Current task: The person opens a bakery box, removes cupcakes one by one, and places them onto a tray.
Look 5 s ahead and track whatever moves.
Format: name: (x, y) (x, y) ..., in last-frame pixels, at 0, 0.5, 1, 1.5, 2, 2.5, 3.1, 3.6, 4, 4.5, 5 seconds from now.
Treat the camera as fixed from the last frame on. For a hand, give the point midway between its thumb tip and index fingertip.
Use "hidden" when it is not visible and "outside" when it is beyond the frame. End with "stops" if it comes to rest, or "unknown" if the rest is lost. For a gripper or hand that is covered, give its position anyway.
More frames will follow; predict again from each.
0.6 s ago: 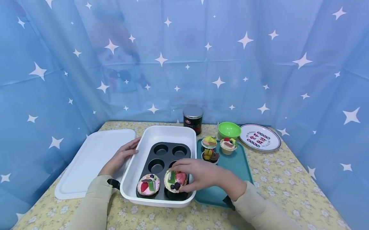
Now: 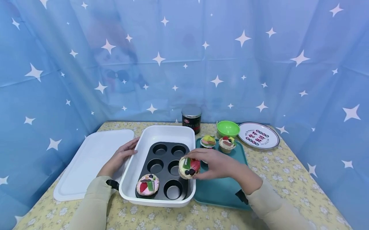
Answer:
cream cupcake with red fruit, dark berries and green leaf: (189, 167) (204, 159) (214, 155) (229, 147) (230, 155) (230, 158) stops
right hand: (193, 169) (207, 160) (219, 155) (233, 149) (233, 153) (233, 156) (234, 157) (234, 157) (233, 152) (226, 153) (209, 156)

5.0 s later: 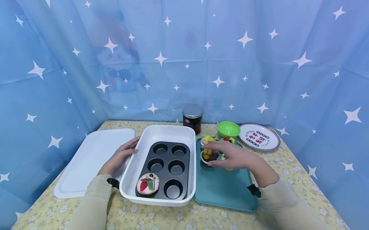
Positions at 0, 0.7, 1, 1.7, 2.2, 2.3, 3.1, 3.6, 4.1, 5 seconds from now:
pink frosted cupcake with strawberry: (148, 185) (148, 185) (148, 185) (147, 185) (146, 185) (146, 185) (145, 187) (145, 187) (144, 186) (167, 168)
right hand: (209, 156) (165, 184) (160, 185) (150, 185) (150, 185) (150, 186) (150, 187) (149, 187) (148, 186) (172, 171)

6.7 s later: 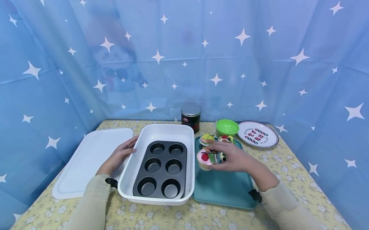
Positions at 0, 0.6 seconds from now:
pink frosted cupcake with strawberry: (208, 159) (206, 175)
right hand: (212, 160) (210, 174)

